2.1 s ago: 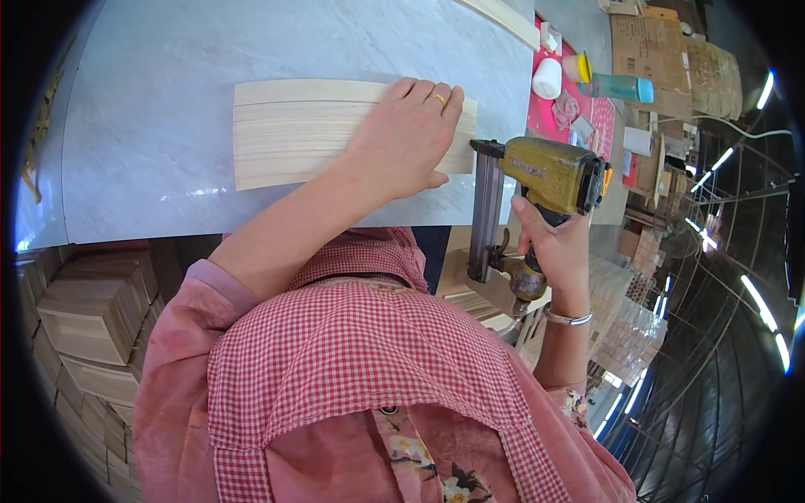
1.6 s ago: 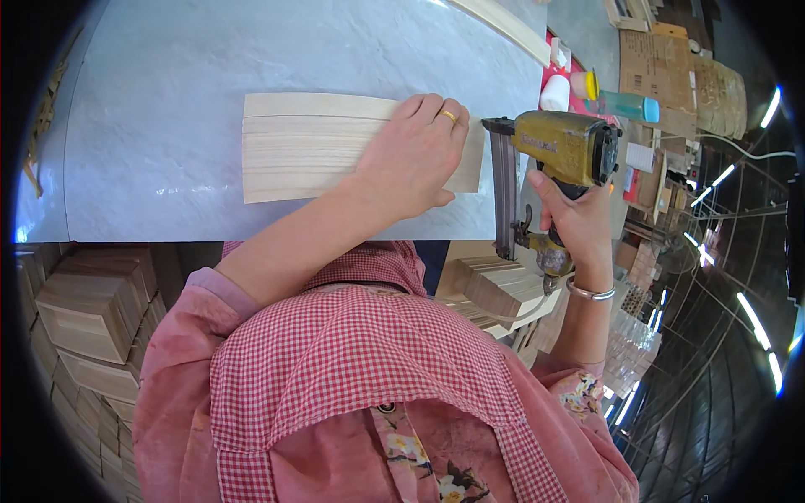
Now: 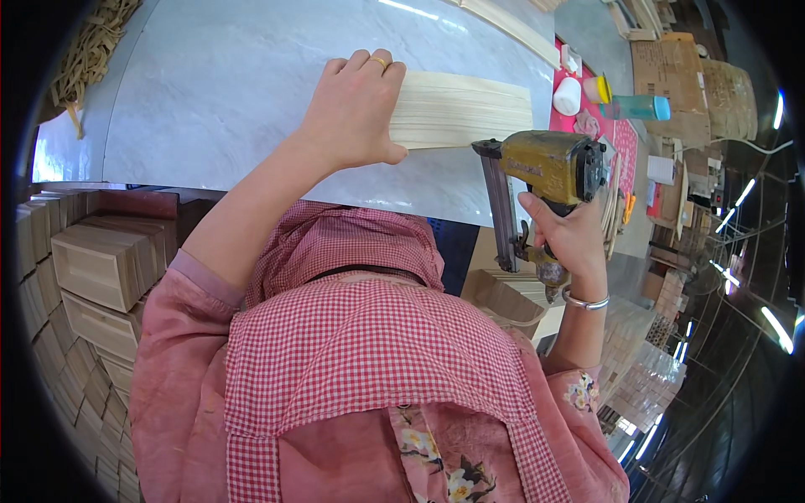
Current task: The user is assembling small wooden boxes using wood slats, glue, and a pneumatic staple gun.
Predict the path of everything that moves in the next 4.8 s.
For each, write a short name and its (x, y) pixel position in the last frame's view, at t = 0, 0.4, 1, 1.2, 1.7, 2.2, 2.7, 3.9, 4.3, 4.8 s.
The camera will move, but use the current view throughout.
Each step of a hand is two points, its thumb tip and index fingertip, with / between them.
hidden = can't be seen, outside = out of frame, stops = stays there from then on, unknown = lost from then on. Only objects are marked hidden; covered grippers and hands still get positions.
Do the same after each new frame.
wooden box with base: (436, 111) (434, 110) (422, 108) (422, 105) (419, 105) (410, 99) (398, 104) (401, 113) (413, 107) (429, 115)
yellow pneumatic staple gun: (543, 186) (536, 179) (466, 193) (453, 190) (452, 185) (429, 147) (446, 117) (449, 79) (524, 79) (533, 98)
left hand: (393, 133)/(392, 77) (388, 139)/(396, 71) (358, 151)/(380, 68) (359, 151)/(383, 66) (363, 154)/(383, 61) (364, 150)/(379, 63) (359, 130)/(340, 68) (362, 101)/(348, 94) (391, 110)/(363, 69) (434, 147)/(439, 82)
right hand: (525, 198)/(532, 196) (526, 193)/(535, 183) (460, 211)/(475, 189) (444, 212)/(460, 189) (444, 209)/(461, 188) (432, 173)/(450, 152) (454, 153)/(472, 128) (446, 116)/(469, 101) (511, 107)/(525, 99) (524, 119)/(536, 115)

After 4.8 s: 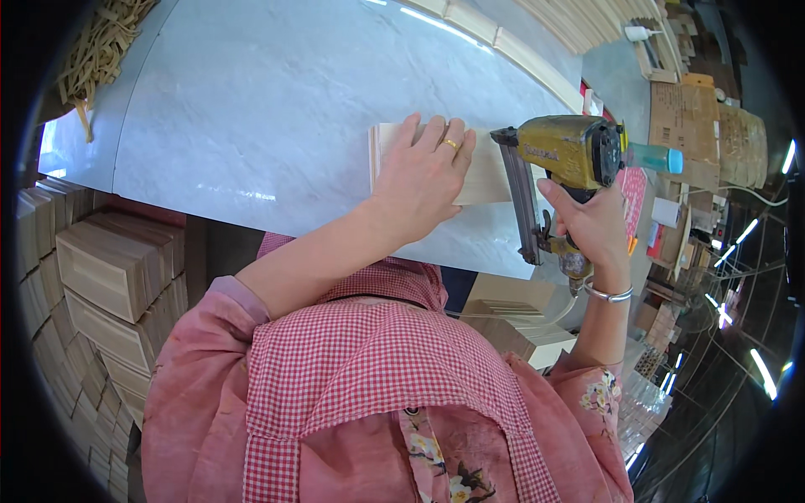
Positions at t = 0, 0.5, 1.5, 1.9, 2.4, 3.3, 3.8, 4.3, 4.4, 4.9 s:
wooden box with base: (453, 165) (450, 166) (288, 104) (148, 179) (119, 356) hidden hidden hidden hidden hidden
yellow pneumatic staple gun: (560, 174) (558, 169) (574, 226) (586, 214) (584, 222) (580, 241) stops
notched wooden slat frame: (484, 30) (484, 30) (484, 30) (484, 30) (484, 30) (484, 30) outside (429, 68) (435, 91) (416, 135)
left hand: (453, 196)/(467, 133) (453, 196)/(466, 136) (267, 144)/(257, 117) (155, 254)/(132, 213) (139, 377)/(132, 369) (111, 364)/(99, 361) (200, 5)/outside (246, 65)/(259, 52) (253, 86)/(273, 65) (320, 120)/(322, 102)
right hand: (546, 186)/(557, 180) (541, 184)/(554, 175) (569, 232)/(589, 223) (578, 213)/(585, 212) (591, 220)/(600, 219) (535, 120)/(550, 98) (555, 94)/(556, 89) (533, 171)/(536, 159) (513, 172)/(513, 156) (415, 196)/(434, 185)

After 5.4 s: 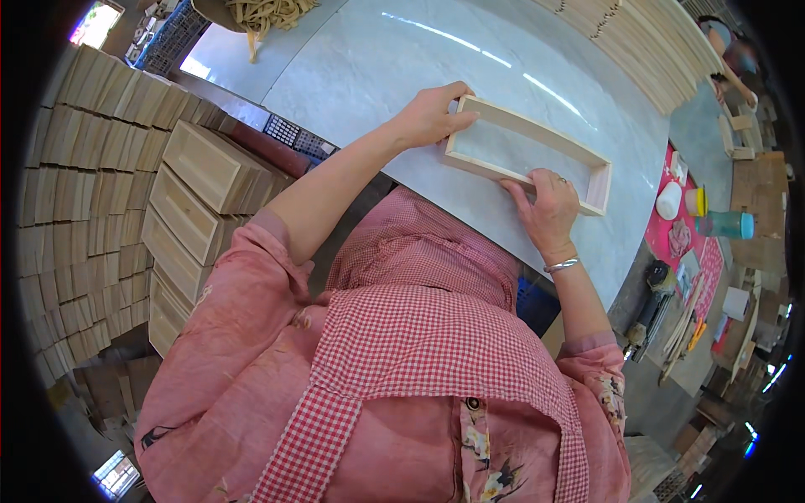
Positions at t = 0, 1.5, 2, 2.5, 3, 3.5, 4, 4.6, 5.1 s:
notched wooden slat frame: (528, 156) (518, 149) (480, 160) (494, 148) (504, 146) (509, 147) (513, 148) (522, 171) (522, 171)
tan rubber band: hidden hidden hidden hidden (237, 85) (242, 76) outside (566, 115) (502, 117)
pile of tan rubber bands: (267, 13) (267, 13) outside outside (304, 13) stops
left hand: (473, 121)/(468, 103) (468, 171)/(478, 113) (474, 186)/(489, 134) (472, 181)/(480, 116) (477, 178)/(481, 111) (495, 191)/(507, 168) (460, 176)/(475, 112) (446, 178)/(472, 105) (443, 178)/(464, 93)
right hand: (506, 181)/(530, 183) (460, 169)/(451, 146) (293, 5)/outside outside outside (247, 84)/(243, 84) outside (576, 80)/(578, 97) (513, 80)/(512, 86)

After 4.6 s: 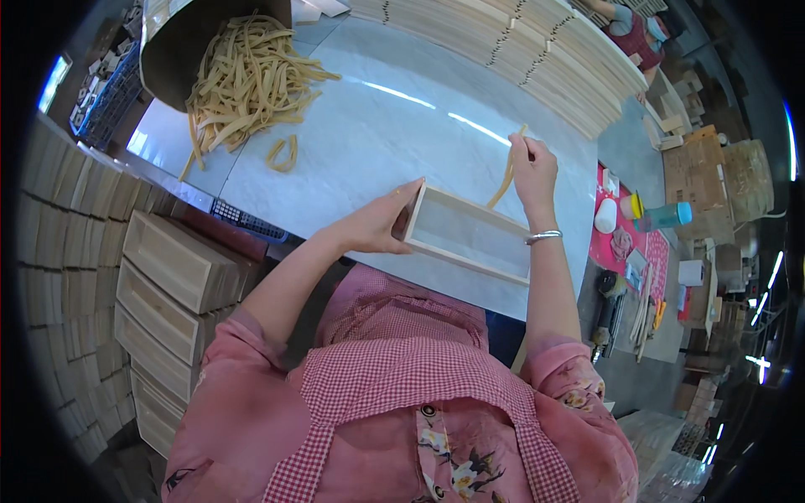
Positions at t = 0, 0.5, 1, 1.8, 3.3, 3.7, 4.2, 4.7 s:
tan rubber band: (507, 174) (451, 187) (456, 145) (456, 213) hidden hidden hidden hidden
left hand: (406, 249)/(421, 178) (404, 250)/(413, 167) (405, 251)/(411, 165) (405, 244)/(417, 180) (398, 221)/(402, 217) (392, 220)/(395, 218) (391, 220)/(395, 205) (394, 237)/(400, 215)
right hand: (513, 139)/(515, 153) (458, 150)/(456, 156) (468, 142)/(458, 134) (429, 237)/(431, 237) (535, 283)/(539, 250) (536, 277)/(542, 249) (540, 282)/(539, 276) (536, 290)/(535, 285)

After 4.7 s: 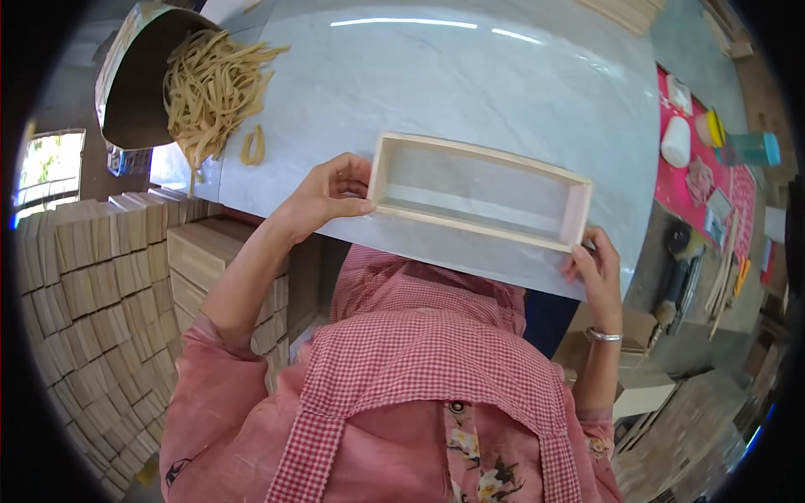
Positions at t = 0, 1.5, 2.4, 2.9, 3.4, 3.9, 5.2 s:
notched wooden slat frame: (479, 191) (490, 179) (524, 195) (494, 171) (492, 170) stops
white glue bottle with red nozzle: (675, 141) (714, 171) (504, 235) (529, 207) (540, 185) (542, 188) (558, 222)
left hand: (367, 205)/(375, 177) (481, 243)/(493, 222) (473, 266)/(480, 221) (530, 221)/(534, 155) (547, 196)/(543, 138) (546, 204)/(547, 142) (519, 262)/(522, 216)
right hand: (573, 250)/(573, 241) (712, 178)/(718, 176) (487, 258)/(532, 215) (596, 183)/(591, 188) (588, 172)/(579, 190) (584, 176)/(582, 177) (598, 229)/(631, 169)

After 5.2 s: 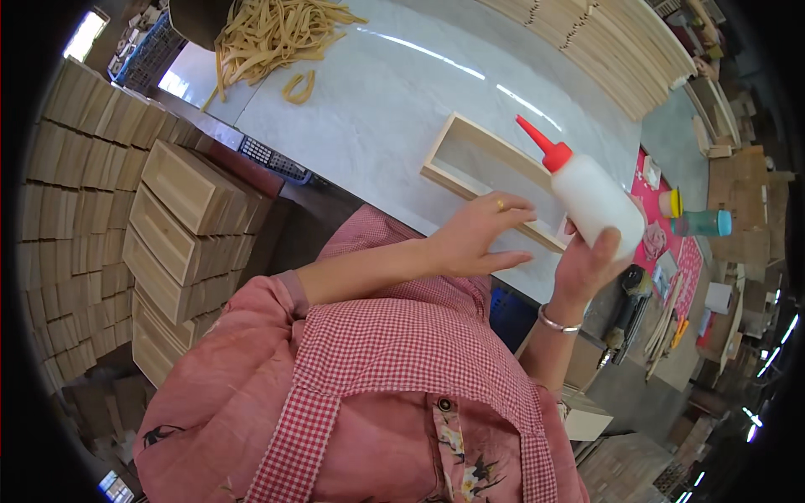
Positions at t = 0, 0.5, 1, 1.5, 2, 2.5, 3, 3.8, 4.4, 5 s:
white glue bottle with red nozzle: (591, 199) (510, 182) (504, 175) (514, 152) (528, 147) (570, 186) (605, 226) (616, 261) (603, 279) (499, 195)
left hand: (523, 254)/(533, 218) (494, 254)/(516, 224) (490, 252)/(514, 226) (493, 251)/(517, 222) (491, 251)/(517, 222) (488, 249)/(513, 222) (485, 247)/(510, 218) (484, 247)/(509, 216) (482, 247)/(505, 227) (492, 256)/(500, 231)
right hand: (603, 222)/(623, 195) (523, 183)/(544, 162) (510, 181)/(537, 153) (516, 153)/(546, 133) (531, 147)/(560, 134) (576, 186)/(600, 180) (612, 227)/(631, 224) (624, 261)/(641, 261) (611, 284)/(623, 280) (512, 195)/(532, 186)

